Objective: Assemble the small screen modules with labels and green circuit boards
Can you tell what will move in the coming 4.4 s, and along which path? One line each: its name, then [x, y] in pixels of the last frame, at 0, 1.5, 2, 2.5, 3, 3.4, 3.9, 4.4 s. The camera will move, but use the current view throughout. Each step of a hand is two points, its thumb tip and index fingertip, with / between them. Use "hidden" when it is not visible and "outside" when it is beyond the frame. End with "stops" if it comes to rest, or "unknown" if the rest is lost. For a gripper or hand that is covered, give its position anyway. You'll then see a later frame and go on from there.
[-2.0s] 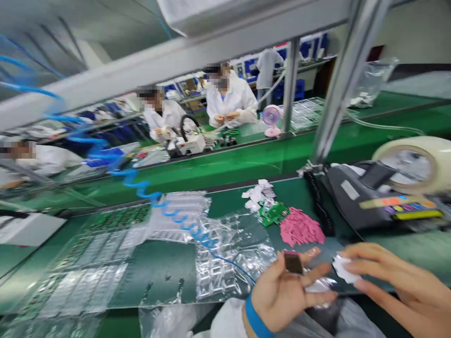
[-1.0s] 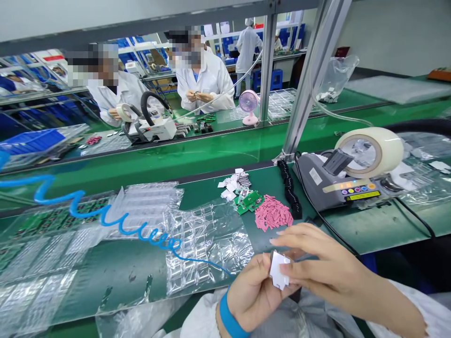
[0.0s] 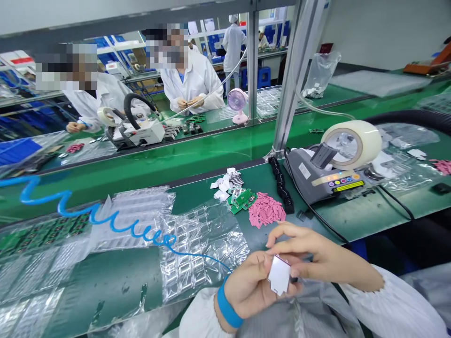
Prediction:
small dark screen module in clear frame: [278, 274] [263, 252] [266, 255] [265, 288] [218, 266] [229, 263] hidden hidden
white label sheet: [280, 276] [290, 258] [269, 256] [254, 259] [240, 262] [230, 265] hidden hidden
green circuit board: hidden hidden hidden hidden hidden [174, 269] hidden [253, 278]
left hand: [272, 259]/[299, 264] [252, 243]/[278, 253] [257, 241]/[276, 264] [260, 287]/[268, 306] [217, 265]/[226, 258] [239, 274]/[228, 247] [281, 291]/[264, 255] [282, 294]/[272, 259]
right hand: [291, 278]/[268, 262] [301, 249]/[307, 259] [272, 248]/[282, 262] [260, 314]/[273, 290] [239, 195]/[241, 191] [249, 244]/[244, 248] [292, 274]/[277, 267] [289, 277]/[268, 279]

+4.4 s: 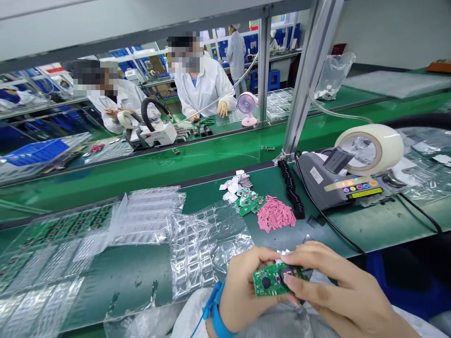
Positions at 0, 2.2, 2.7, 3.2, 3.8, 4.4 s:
green circuit board: [277, 280] [217, 162] [206, 163] [189, 166] stops
left hand: [294, 300]/[283, 263] [220, 161]/[218, 162] [204, 156]/[198, 157] [222, 236]/[218, 229] [214, 225]/[211, 230] [277, 251]/[270, 254]

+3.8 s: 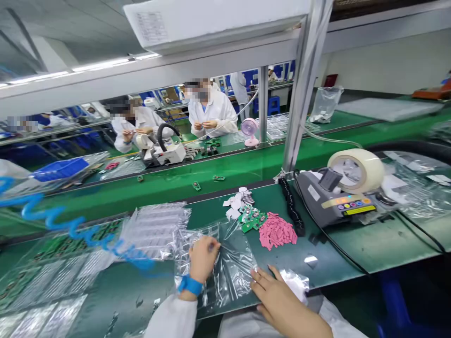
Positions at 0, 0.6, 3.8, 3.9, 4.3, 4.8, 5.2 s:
clear plastic screen frame: [214, 246] hidden hidden [245, 316] [260, 332] [291, 333] [294, 325]
small dark LCD glass panel: hidden hidden hidden [259, 294] [273, 300] [287, 294] [293, 288]
left hand: [218, 239]/[216, 245] [277, 264]/[271, 267] unknown
right hand: [257, 305]/[247, 287] [278, 274]/[268, 262] unknown

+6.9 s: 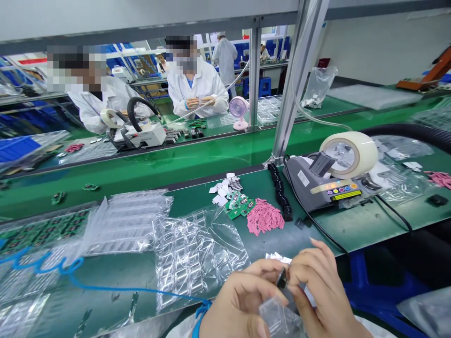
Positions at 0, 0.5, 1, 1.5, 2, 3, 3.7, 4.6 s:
clear plastic screen frame: [276, 317] [275, 316] [263, 292] [267, 286] [256, 313] hidden outside hidden
small dark LCD glass panel: [282, 279] [285, 276] [275, 268] [275, 263] [290, 284] [291, 298] [285, 295] [281, 293]
left hand: outside/[289, 307] outside/[287, 305] [253, 289]/[270, 275] [257, 277]/[273, 271] [244, 299]/[272, 296] outside outside outside/[289, 332]
right hand: [295, 279]/[294, 293] [293, 273]/[287, 270] [302, 281]/[292, 291] [281, 272]/[276, 247] [310, 313]/[291, 269] [296, 291]/[304, 301] [293, 284]/[296, 298] [283, 282]/[284, 287]

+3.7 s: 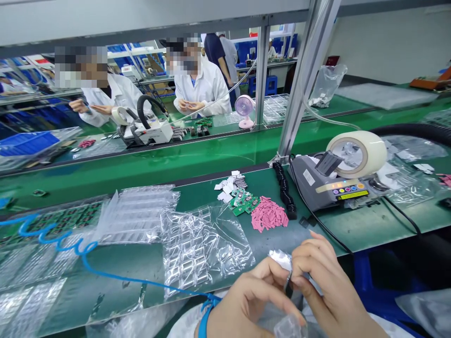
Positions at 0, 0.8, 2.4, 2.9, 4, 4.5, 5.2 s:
clear plastic screen frame: [288, 329] hidden [289, 332] [279, 315] hidden [246, 299] [273, 292]
small dark LCD glass panel: [289, 284] [284, 283] hidden [288, 283] hidden [264, 276] [283, 270]
left hand: outside/[307, 328] outside/[292, 318] outside/[311, 326] [275, 314]/[297, 305] unknown
right hand: [296, 276]/[299, 289] [286, 274]/[287, 279] [304, 280]/[298, 297] [306, 274]/[300, 294] unknown

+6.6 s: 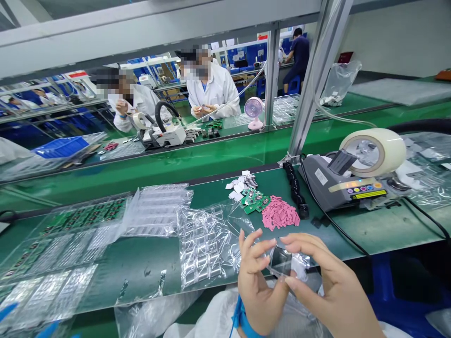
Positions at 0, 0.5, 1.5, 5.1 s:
clear plastic screen frame: [278, 262] [271, 250] [258, 243] hidden
small dark LCD glass panel: [282, 261] [271, 248] [257, 241] hidden
left hand: [283, 270]/[272, 262] [274, 256]/[262, 245] [250, 237]/[260, 232] unknown
right hand: [291, 269]/[288, 254] [275, 260]/[274, 237] [266, 227]/[270, 229] unknown

